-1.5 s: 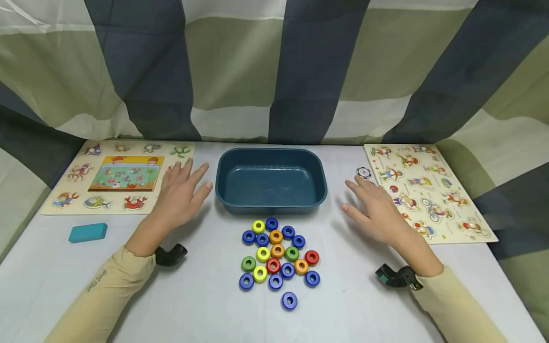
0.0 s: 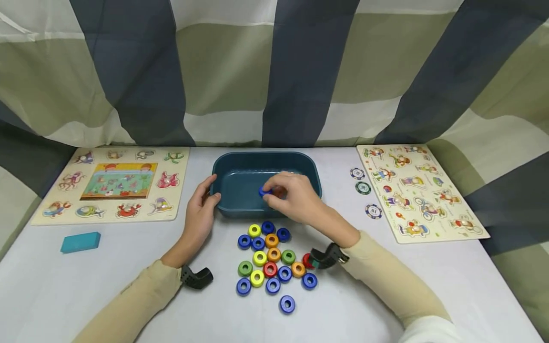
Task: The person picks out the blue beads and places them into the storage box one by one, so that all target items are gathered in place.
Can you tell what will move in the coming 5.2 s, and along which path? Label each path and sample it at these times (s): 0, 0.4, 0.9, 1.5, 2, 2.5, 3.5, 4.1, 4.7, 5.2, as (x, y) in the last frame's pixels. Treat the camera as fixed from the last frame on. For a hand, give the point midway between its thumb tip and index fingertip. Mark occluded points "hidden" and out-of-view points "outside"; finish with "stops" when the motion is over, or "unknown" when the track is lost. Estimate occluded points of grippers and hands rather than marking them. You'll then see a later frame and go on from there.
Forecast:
blue ring bead: (264, 192) (233, 202) stops
blue ring bead: (284, 234) (284, 234) (284, 234) (283, 233) (259, 187) (242, 202) stops
blue ring bead: (268, 227) (268, 227) (268, 227) (268, 227) (268, 227) (268, 227) (274, 232) (257, 201) stops
right hand: (270, 196) (243, 199) (274, 216) (287, 234) (267, 195) (251, 196) (280, 234) (263, 199) (256, 210) (258, 243)

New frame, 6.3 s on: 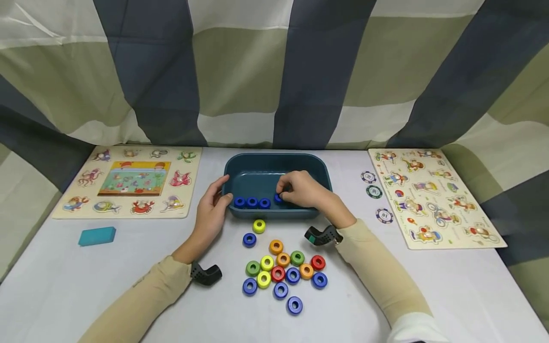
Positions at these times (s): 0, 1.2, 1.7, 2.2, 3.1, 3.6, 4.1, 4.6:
blue ring bead: (280, 197) (268, 201) stops
blue ring bead: (250, 240) (245, 236) (285, 189) (275, 190) stops
blue ring bead: (250, 286) (250, 286) (250, 286) (250, 286) (250, 258) (292, 195) (282, 198) (281, 198)
right hand: (285, 193) (253, 228) (289, 187) (259, 238) (257, 251) (293, 195) (288, 192) (298, 263)

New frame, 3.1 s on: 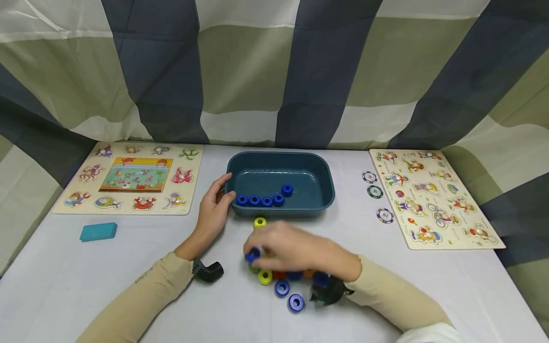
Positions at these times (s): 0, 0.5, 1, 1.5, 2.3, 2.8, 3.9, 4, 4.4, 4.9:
blue ring bead: (252, 255) (293, 194) (283, 196) (278, 196) stops
blue ring bead: (294, 274) (294, 274) (294, 274) (294, 272) (293, 270) (293, 178) (286, 186) stops
right hand: (259, 248) (295, 194) (290, 191) (299, 261) (300, 266) (297, 181) (289, 214) (297, 229) (325, 271) (321, 279)

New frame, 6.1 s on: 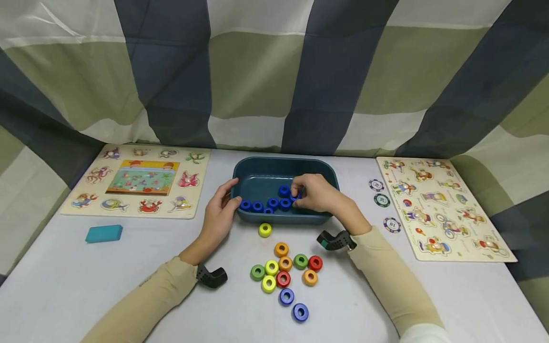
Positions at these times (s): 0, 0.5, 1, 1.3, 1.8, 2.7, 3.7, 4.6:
blue ring bead: (300, 194) (303, 194) (290, 199) stops
blue ring bead: (287, 296) (287, 296) (287, 296) (287, 296) (284, 305) (286, 280) (299, 200) (297, 195)
blue ring bead: (300, 313) (300, 313) (300, 313) (300, 313) (297, 315) (301, 282) (310, 249) (310, 249)
right hand: (300, 200) (304, 198) (297, 198) (295, 246) (293, 302) (297, 278) (307, 207) (305, 188)

